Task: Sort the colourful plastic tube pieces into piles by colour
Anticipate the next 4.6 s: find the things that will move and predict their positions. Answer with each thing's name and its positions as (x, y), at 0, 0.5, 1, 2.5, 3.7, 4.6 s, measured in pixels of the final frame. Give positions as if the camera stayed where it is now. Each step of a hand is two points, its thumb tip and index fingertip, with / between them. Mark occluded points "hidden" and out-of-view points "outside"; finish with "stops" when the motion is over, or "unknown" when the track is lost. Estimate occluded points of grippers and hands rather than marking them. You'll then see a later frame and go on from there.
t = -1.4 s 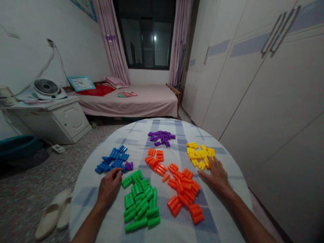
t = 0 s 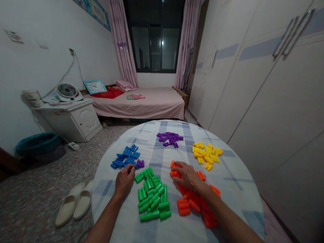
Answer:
small bunch of orange tube pieces: (177, 171) (184, 180) (185, 180) hidden hidden hidden
left hand: (134, 168)/(136, 167) (134, 168)/(136, 167) (133, 169)/(135, 167) (216, 219)/(208, 190) (163, 180)/(165, 172) (131, 175)/(135, 173)
right hand: (174, 177)/(171, 171) (200, 179)/(194, 172) (207, 174)/(201, 169) (217, 174)/(212, 172) stops

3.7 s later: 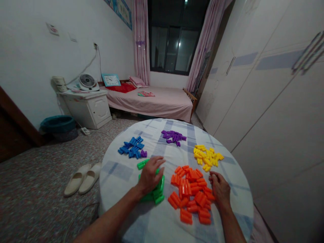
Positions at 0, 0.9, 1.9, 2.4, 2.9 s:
left hand: (162, 169)/(166, 163) (135, 161)/(138, 160) stops

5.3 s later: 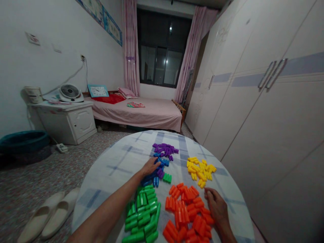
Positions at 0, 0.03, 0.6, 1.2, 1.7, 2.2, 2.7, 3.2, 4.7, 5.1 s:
large bunch of orange tube pieces: (187, 213) (187, 213) (187, 213) (187, 213) (191, 213) (188, 198) (182, 191) (178, 190) (172, 184) (163, 183)
bunch of blue tube pieces: (156, 170) (156, 170) (160, 157) stops
bunch of green tube pieces: (143, 213) (143, 213) (143, 213) (161, 183) (162, 177) (162, 177) (151, 170) (147, 172) (147, 175) (146, 175)
right hand: (208, 191)/(205, 191) (208, 191)/(205, 192) (208, 192)/(204, 190) (208, 192)/(204, 190) (208, 191)/(204, 190) (208, 192)/(204, 190) (209, 192)/(204, 191) (209, 191)/(204, 191) (204, 190)/(203, 189) (181, 176)/(183, 171)

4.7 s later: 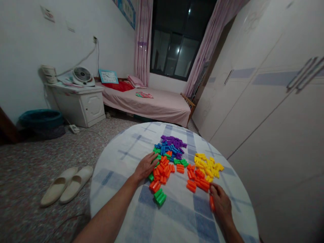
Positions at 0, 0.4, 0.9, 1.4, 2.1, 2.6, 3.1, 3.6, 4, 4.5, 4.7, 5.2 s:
bunch of yellow tube pieces: (208, 167) (208, 167) (208, 167) (208, 167) (209, 167) (196, 164) (182, 154) (178, 157) (178, 157) (178, 157) (178, 157) (188, 175)
large bunch of orange tube pieces: (179, 175) (171, 174) (163, 171) (167, 166) (176, 163) (176, 163) (170, 176) (170, 194) stops
bunch of blue tube pieces: (169, 150) (169, 150) (169, 150) (169, 150) (169, 150) (169, 150) (169, 150) (169, 150) (166, 148) (162, 147) stops
bunch of purple tube pieces: (174, 142) (174, 142) (174, 142) (174, 142) (174, 142) (174, 142) (174, 142) (170, 141) (169, 143) (172, 156) (168, 167) (167, 173)
right hand: (211, 186)/(210, 185) (189, 170)/(190, 166) (160, 184)/(161, 169) (165, 173)/(163, 166) (220, 163)/(221, 162) (202, 156)/(199, 157) (177, 155)/(174, 152) (173, 137)/(174, 135) (169, 138)/(171, 137) (172, 149)/(172, 152) (172, 159)/(169, 159) (189, 147)/(189, 146)

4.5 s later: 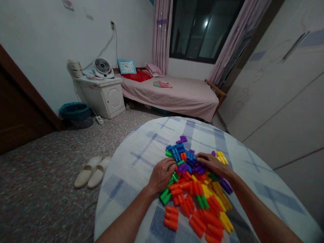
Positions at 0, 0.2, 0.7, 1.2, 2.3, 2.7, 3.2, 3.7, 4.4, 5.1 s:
bunch of yellow tube pieces: (215, 194) (215, 194) (217, 194) (218, 199) (216, 201) (216, 201) (231, 211) (226, 203) (244, 213) (247, 207)
large bunch of orange tube pieces: (190, 201) (190, 201) (190, 201) (190, 201) (190, 201) (190, 201) (187, 216) (181, 216) (190, 224) (191, 193)
bunch of blue tube pieces: (182, 154) (184, 156) (185, 157) (185, 157) (181, 161) (178, 164) (220, 194) stops
bunch of green tube pieces: (172, 180) (172, 180) (172, 180) (172, 180) (172, 180) (164, 190) (171, 189) (172, 188) (189, 181) (182, 166)
bunch of purple tube pieces: (195, 165) (190, 184) (189, 191) (189, 191) (189, 191) (189, 191) (189, 191) (183, 198) (193, 210) (188, 189)
left hand: (175, 165)/(178, 164) (175, 165)/(178, 165) (175, 165)/(178, 165) (175, 165)/(178, 165) (174, 164)/(177, 162) (173, 163)/(175, 159) (172, 163)/(172, 159) (180, 167)/(180, 163) (205, 217)/(208, 198) (178, 205)/(187, 177)
right hand: (197, 158)/(196, 161) (198, 179)/(193, 176) (219, 154)/(219, 151) (204, 165)/(203, 164) unknown

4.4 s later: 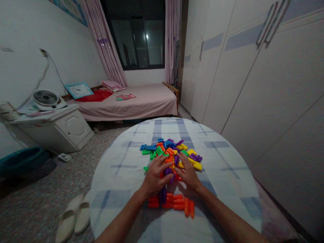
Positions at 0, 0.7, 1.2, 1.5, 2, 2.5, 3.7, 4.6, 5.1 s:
bunch of yellow tube pieces: (188, 159) (190, 156) (183, 152) (184, 150) (184, 150) (184, 150) (184, 150) (186, 152) (169, 156)
large bunch of orange tube pieces: (171, 189) (168, 171) (171, 175) (171, 175) (171, 175) (171, 175) (171, 175) (171, 175) (170, 181)
bunch of blue tube pieces: (159, 146) (159, 146) (159, 142) (160, 144) (171, 143) hidden (172, 157) (176, 161) (177, 163)
bunch of green tube pieces: (153, 158) (153, 155) (152, 160) (154, 158) (150, 160) (158, 156) (158, 156) (158, 156) (147, 162)
bunch of purple tube pieces: (167, 177) (162, 167) (163, 171) (163, 171) (163, 171) (163, 171) (163, 171) (163, 171) (161, 173)
left hand: (172, 176)/(173, 164) (160, 182)/(160, 160) (148, 146)/(151, 145) (157, 143)/(156, 143) (175, 151)/(175, 148) unknown
right hand: (177, 168)/(177, 154) (175, 179)/(172, 162) (187, 155)/(188, 151) (186, 155)/(186, 151) (188, 154)/(186, 151) (190, 153)/(188, 151) (190, 153)/(188, 150) (190, 154)/(187, 151) (191, 154)/(191, 149)

